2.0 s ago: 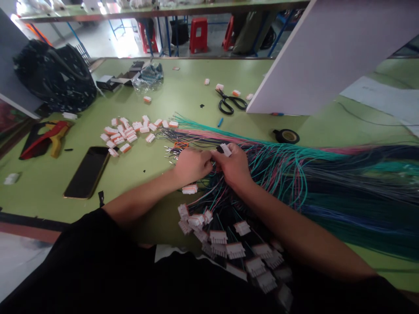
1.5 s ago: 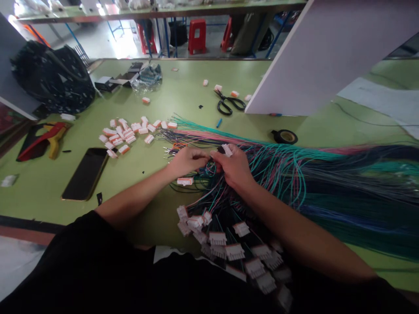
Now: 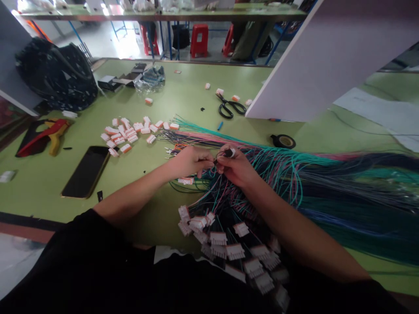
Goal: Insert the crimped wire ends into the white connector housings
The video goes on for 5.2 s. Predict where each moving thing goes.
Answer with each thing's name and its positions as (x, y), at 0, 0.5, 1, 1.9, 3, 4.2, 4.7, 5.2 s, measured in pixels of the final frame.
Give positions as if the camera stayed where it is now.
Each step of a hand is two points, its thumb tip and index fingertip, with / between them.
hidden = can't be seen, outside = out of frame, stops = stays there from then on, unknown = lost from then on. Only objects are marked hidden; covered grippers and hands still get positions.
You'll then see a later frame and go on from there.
white connector with attached wires: (228, 153) (213, 144) (204, 144) (206, 141) (195, 139) (180, 167) (179, 163) (176, 172)
small strip of black tape: hidden (211, 151) (211, 153) (210, 154) (199, 144) (183, 175) (184, 163) (178, 178)
left hand: (212, 163)/(210, 168) (203, 156)/(203, 163) (206, 156)/(206, 162) (204, 155)/(203, 160) (197, 151)/(206, 134) (180, 180)/(185, 163) (173, 171)/(187, 157) (175, 181)/(184, 167)
right hand: (217, 157)/(222, 152) (202, 164)/(206, 147) (211, 159)/(211, 149) (210, 158)/(215, 165) (221, 144)/(225, 148) (202, 154)/(200, 157) (205, 150)/(204, 154) (196, 163)/(194, 164)

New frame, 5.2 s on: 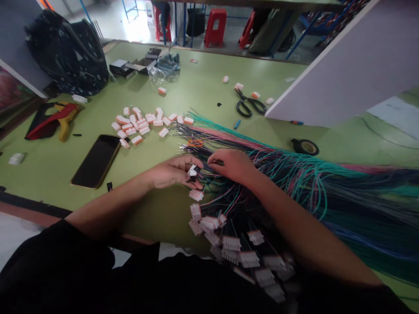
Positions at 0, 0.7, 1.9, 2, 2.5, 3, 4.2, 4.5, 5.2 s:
white connector with attached wires: (192, 172) (194, 170) (194, 165) (194, 164) (195, 164) (195, 164) (195, 165) (198, 168) (196, 157)
small strip of black tape: (194, 179) hidden (196, 167) (196, 167) (194, 167) (194, 166) (195, 169) (198, 172) (202, 157)
left hand: (190, 182)/(201, 168) (192, 178)/(200, 165) (192, 172)/(199, 159) (192, 172)/(199, 159) (193, 171)/(199, 160) (193, 171)/(200, 161) (193, 173)/(201, 162) (197, 175)/(203, 165) (203, 157)/(198, 156)
right hand: (210, 163)/(208, 163) (213, 159)/(210, 162) (210, 168)/(207, 171) (210, 167)/(207, 170) (209, 167)/(207, 171) (209, 169)/(208, 173) (209, 171)/(207, 175) (204, 172)/(208, 178) (201, 168)/(204, 160)

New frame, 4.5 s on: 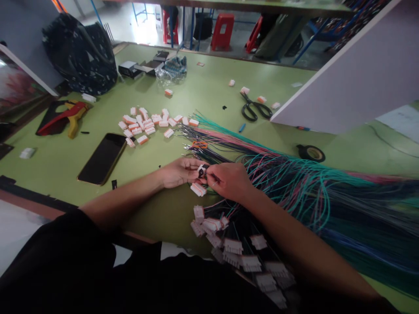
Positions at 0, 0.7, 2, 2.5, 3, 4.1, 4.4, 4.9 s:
white connector with attached wires: (202, 170) (200, 159) (210, 153) (210, 152) (204, 157) (222, 144) (224, 143) (226, 143)
small strip of black tape: (202, 174) (207, 159) (207, 158) (206, 158) (201, 162) (168, 138) (165, 141) (158, 145)
left hand: (201, 177)/(208, 167) (208, 159)/(203, 158) (202, 157)/(203, 157) (203, 160)/(202, 163) (199, 165)/(199, 168) (163, 147)/(167, 148) (147, 146)/(149, 151) (152, 149)/(156, 152)
right hand: (208, 174)/(211, 180) (205, 170)/(208, 162) (211, 162)/(217, 172) (210, 161)/(214, 173) (208, 167)/(208, 176) (221, 151)/(219, 159) (223, 150)/(222, 156) (225, 149)/(219, 152)

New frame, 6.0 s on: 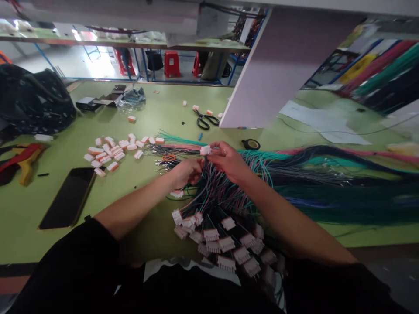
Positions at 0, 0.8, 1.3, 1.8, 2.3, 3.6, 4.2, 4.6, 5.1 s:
white connector with attached wires: (206, 150) (208, 145) (216, 147) (227, 151) (229, 150) (216, 143) (220, 145) (222, 146) (226, 150)
black electrical tape roll: (251, 145) (251, 145) (251, 145) (251, 145) (251, 145) (221, 157) (215, 161) (213, 163) (204, 156)
left hand: (201, 173)/(201, 167) (209, 161)/(213, 163) (216, 168)/(217, 167) (217, 170)/(217, 165) (208, 165)/(210, 163) (209, 162)/(207, 156) (212, 163)/(210, 158) (215, 164)/(210, 160) (214, 166)/(211, 161)
right hand: (206, 156)/(207, 148) (226, 148)/(229, 148) (213, 152)/(212, 148) (221, 153)/(223, 153) (221, 154)/(225, 152) (227, 159)/(227, 155) (218, 163)/(216, 159) (214, 160)/(212, 161) (212, 161)/(212, 161)

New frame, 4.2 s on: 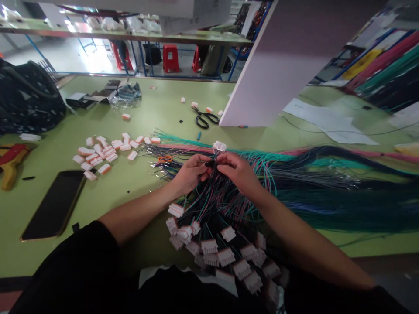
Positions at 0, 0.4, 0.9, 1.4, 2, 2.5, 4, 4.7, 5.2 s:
white connector with attached wires: (219, 147) (222, 147) (226, 153) (228, 156) (217, 149) (196, 150) (185, 151) (187, 151) (187, 144)
black electrical tape roll: (213, 165) (211, 167) (202, 159) (200, 154) (215, 179) (202, 174) (186, 182) (198, 167) (206, 165)
left hand: (210, 166)/(208, 161) (213, 168)/(208, 162) (213, 170)/(210, 164) (209, 162)/(208, 156) (210, 173)/(210, 167) (194, 170)/(195, 168) (191, 166)/(192, 164) (187, 168)/(195, 165) (196, 168)/(189, 173)
right hand: (217, 166)/(215, 162) (213, 163)/(211, 164) (210, 165)/(210, 164) (211, 163)/(213, 162) (207, 159)/(210, 160) (206, 177)/(202, 172) (197, 174)/(192, 162) (201, 169)/(197, 170) (203, 167)/(193, 164)

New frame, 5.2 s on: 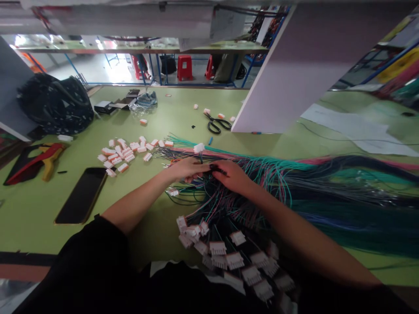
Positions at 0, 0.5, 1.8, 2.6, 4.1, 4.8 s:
white connector with attached wires: (199, 148) (208, 166) hidden (192, 147) (178, 153) (181, 149)
black electrical tape roll: (217, 169) hidden (251, 151) stops
right hand: (214, 171)/(204, 168) (209, 171)/(203, 168) (223, 148)/(223, 138) (199, 167)/(205, 168) (188, 171)/(190, 170) (199, 172)/(199, 178)

